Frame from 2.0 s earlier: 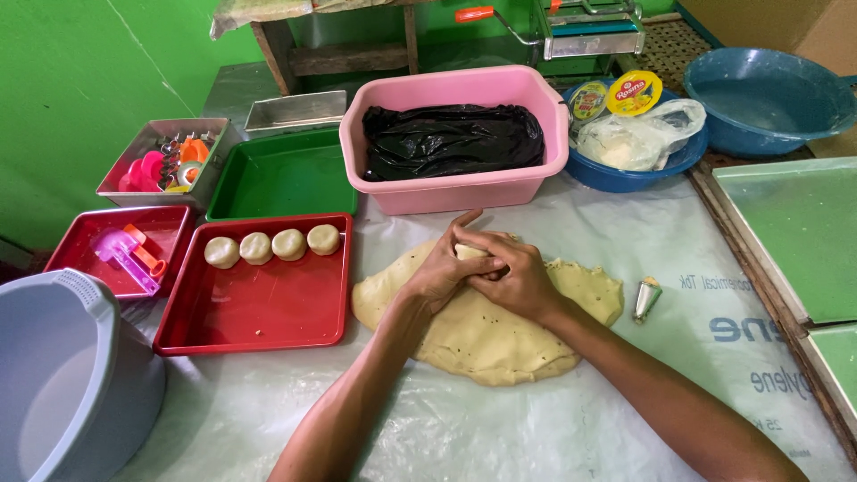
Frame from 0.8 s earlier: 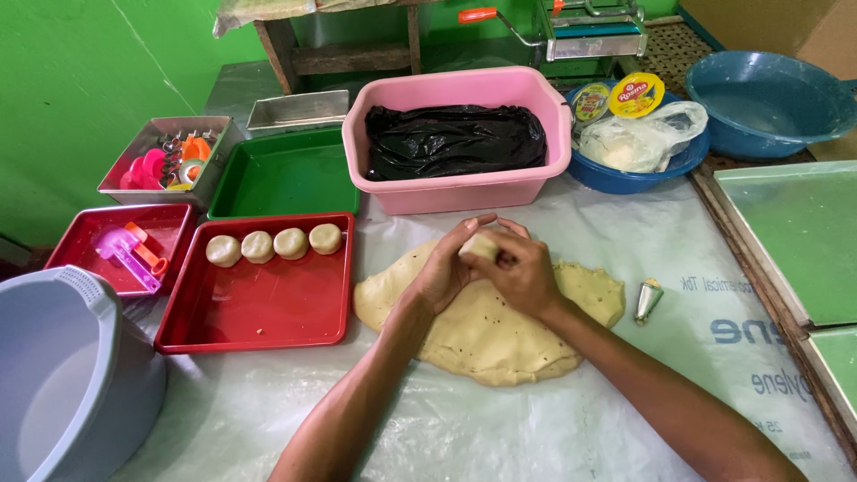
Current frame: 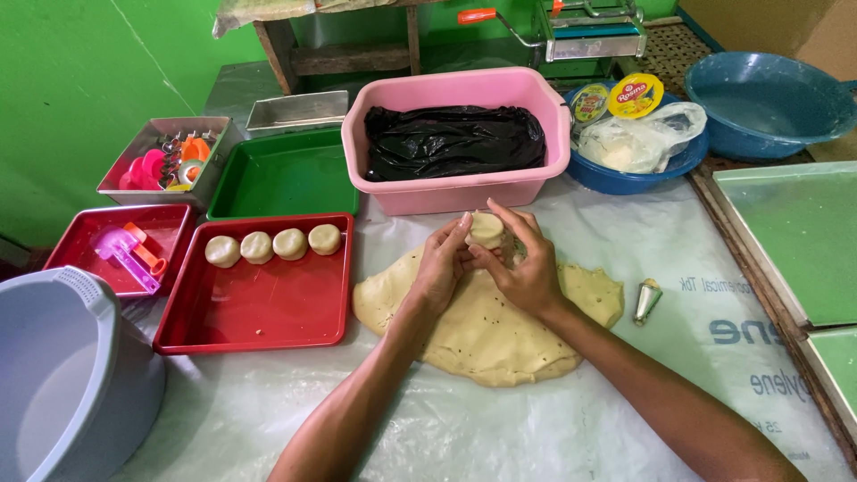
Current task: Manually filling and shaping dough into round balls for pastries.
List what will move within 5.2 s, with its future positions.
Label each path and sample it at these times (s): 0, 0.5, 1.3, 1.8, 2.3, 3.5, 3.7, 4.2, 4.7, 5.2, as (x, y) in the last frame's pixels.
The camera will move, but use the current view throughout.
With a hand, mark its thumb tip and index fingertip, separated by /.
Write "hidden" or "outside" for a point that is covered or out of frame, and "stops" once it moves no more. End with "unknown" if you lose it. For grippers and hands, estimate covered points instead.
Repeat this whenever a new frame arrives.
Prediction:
round dough ball: (486, 230) (468, 245) (467, 247) (469, 247) (480, 253) (466, 238) (469, 239) (478, 239) (484, 243) (478, 259)
left hand: (469, 216)/(485, 223) (486, 232)/(491, 250) (488, 236)/(486, 221) (497, 245)/(492, 224) (472, 222)/(491, 219) (490, 236)/(488, 217) (456, 210)/(488, 215) (465, 216)/(483, 218) (470, 220)/(473, 204) (438, 208)/(470, 190)
right hand: (473, 251)/(488, 202) (465, 260)/(461, 218) (460, 265)/(474, 240) (463, 268)/(468, 246) (464, 264)/(470, 244) (466, 256)/(473, 227) (463, 256)/(468, 220) (474, 251)/(481, 216) (464, 260)/(475, 221) (464, 272)/(459, 222)

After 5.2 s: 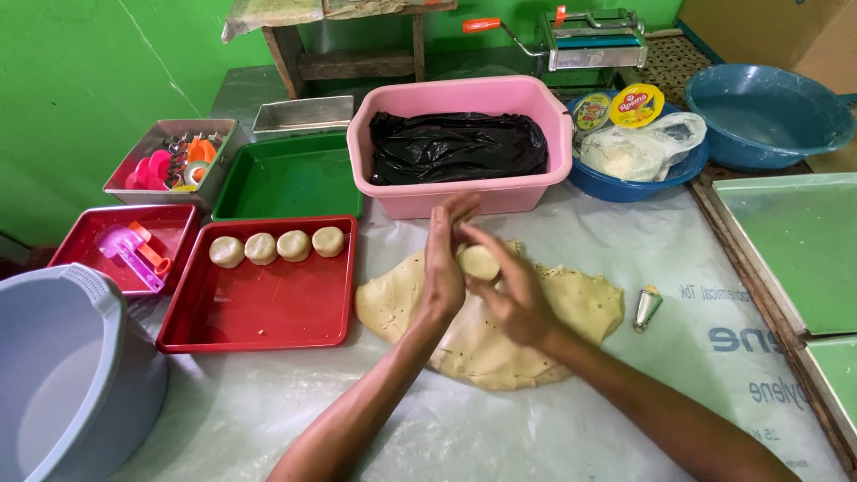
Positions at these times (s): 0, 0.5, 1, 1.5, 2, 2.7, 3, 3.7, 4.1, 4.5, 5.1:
round dough ball: (479, 262) (526, 267) (485, 281) (510, 280) (525, 277) (486, 256) (488, 255) (483, 261) stops
left hand: (440, 212)/(471, 194) (526, 279)/(510, 211) (454, 236)/(455, 194) (483, 243)/(475, 203) (512, 260)/(513, 234) (506, 242)/(472, 208) (507, 268)/(476, 212) (510, 278)/(486, 212) (511, 275)/(481, 207) (504, 273)/(475, 213) (514, 277)/(482, 216)
right hand: (466, 276)/(460, 226) (558, 208)/(519, 174) (487, 243)/(465, 212) (537, 217)/(496, 204) (555, 213)/(517, 198) (476, 286)/(466, 241) (483, 271)/(471, 235) (482, 267)/(467, 243) (473, 277)/(463, 246) (475, 276)/(465, 247) (478, 270)/(471, 246)

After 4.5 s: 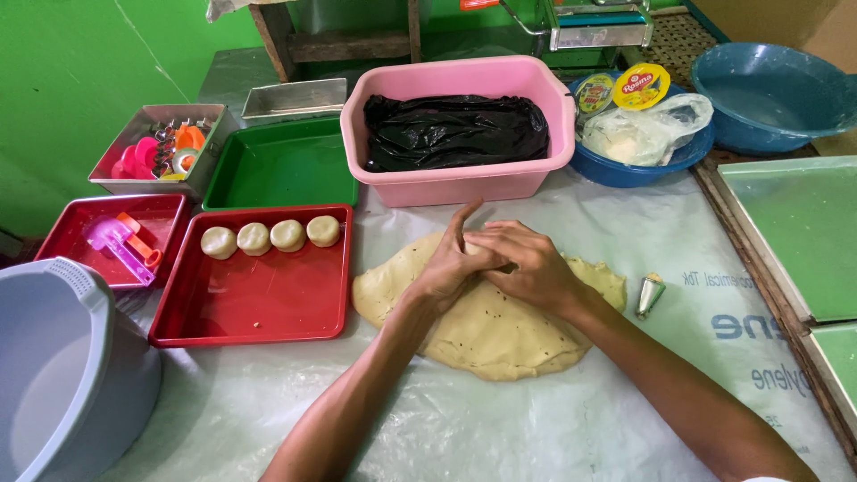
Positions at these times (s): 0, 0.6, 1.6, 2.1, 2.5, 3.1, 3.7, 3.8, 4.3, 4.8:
round dough ball: (479, 249) (483, 249) (496, 241) (477, 245) stops
left hand: (506, 262)/(477, 201) (517, 267)/(485, 204) (496, 246)/(475, 203) (509, 256)/(483, 194) (508, 262)/(488, 196) (513, 263)/(491, 200) (508, 261)/(486, 196) (505, 256)/(482, 196) (507, 260)/(487, 196) (504, 252)/(478, 193)
right hand: (478, 265)/(468, 236) (480, 259)/(473, 235) (484, 260)/(482, 226) (481, 255)/(470, 235) (484, 252)/(468, 235) (481, 256)/(472, 243) (476, 258)/(471, 229) (480, 253)/(470, 226) (478, 253)/(468, 234) (480, 252)/(474, 228)

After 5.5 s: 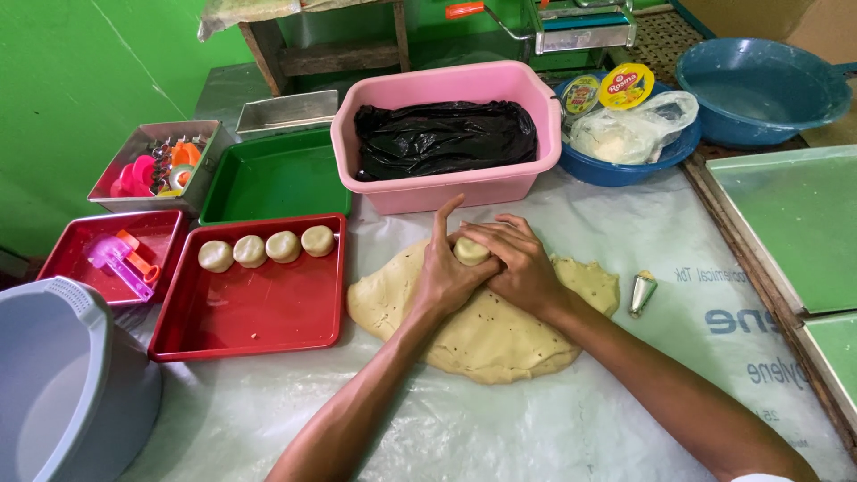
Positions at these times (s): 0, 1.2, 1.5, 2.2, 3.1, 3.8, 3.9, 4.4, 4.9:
round dough ball: (471, 250) (469, 236) (485, 231) (481, 236) (478, 236) (466, 250) stops
left hand: (504, 264)/(464, 196) (452, 218)/(452, 193) (476, 223)/(480, 217) (480, 235)/(466, 211) (477, 242)/(454, 203) (501, 259)/(466, 204) (507, 266)/(471, 204) (505, 269)/(467, 207) (497, 269)/(461, 205)
right hand: (476, 251)/(459, 229) (471, 246)/(466, 238) (482, 228)/(486, 225) (493, 241)/(484, 220) (474, 265)/(469, 220) (475, 265)/(463, 233) (473, 260)/(461, 240) (484, 253)/(459, 239) (482, 256)/(463, 236)

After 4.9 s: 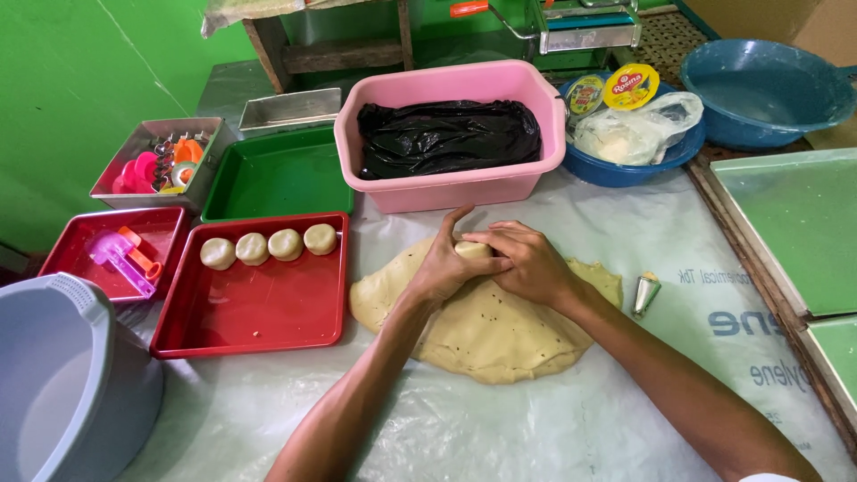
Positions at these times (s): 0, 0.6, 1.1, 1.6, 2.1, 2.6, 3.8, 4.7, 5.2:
round dough ball: (473, 250) (467, 254) (467, 261) (482, 242) (488, 250) (493, 249) (614, 167) (418, 168) (412, 177)
left hand: (501, 268)/(466, 203) (503, 267)/(479, 208) (452, 216)/(474, 206) (487, 239)/(466, 208) (485, 236)/(470, 207) (503, 259)/(479, 212) (651, 224)/(676, 244) (781, 286)/(759, 284) (769, 294)/(746, 280)
right hand: (486, 256)/(468, 234) (472, 265)/(462, 241) (463, 283)/(462, 240) (469, 265)/(475, 225) (470, 271)/(469, 234) (479, 265)/(479, 236) (601, 235)/(593, 173) (410, 191)/(421, 163) (427, 202)/(418, 177)

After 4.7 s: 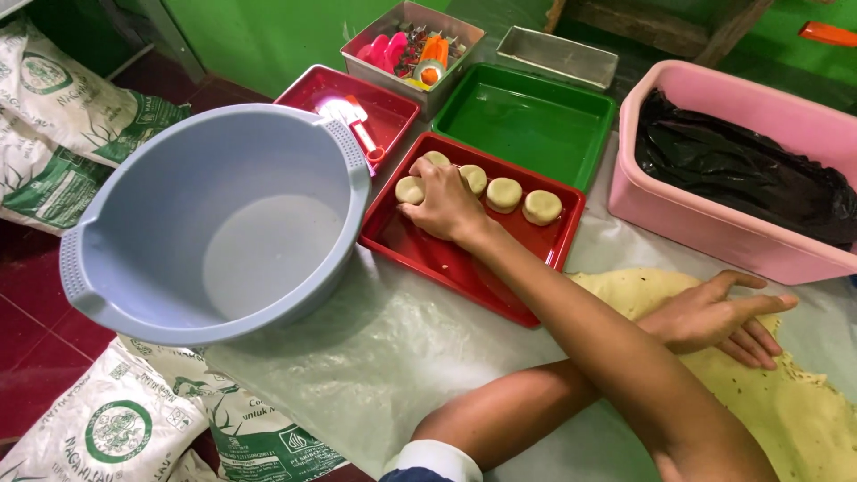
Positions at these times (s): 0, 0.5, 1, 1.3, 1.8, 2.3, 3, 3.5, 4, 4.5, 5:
round dough ball: (410, 190) (404, 203) (237, 374) stops
small rough lump of dough: hidden hidden hidden hidden hidden hidden hidden (631, 263) (591, 259) (575, 267) (576, 265)
left hand: (783, 300)/(760, 293) (771, 308)/(747, 289) (724, 313)/(717, 290) (612, 266)/(614, 248) (553, 276)/(553, 244) (587, 260)/(568, 252) (620, 283)/(582, 261) (615, 329)/(576, 315) (603, 303)/(586, 290) (598, 287)/(584, 283) (586, 274)/(575, 266)
right hand: (404, 205)/(415, 176) (422, 216)/(412, 191) (490, 241)/(477, 224) (638, 231)/(630, 218) (555, 275)/(560, 279) (572, 257)/(593, 286) (570, 261)/(598, 290) (641, 200)/(622, 264) (594, 231)/(581, 265) (584, 245)/(605, 287) (587, 234)/(607, 286)

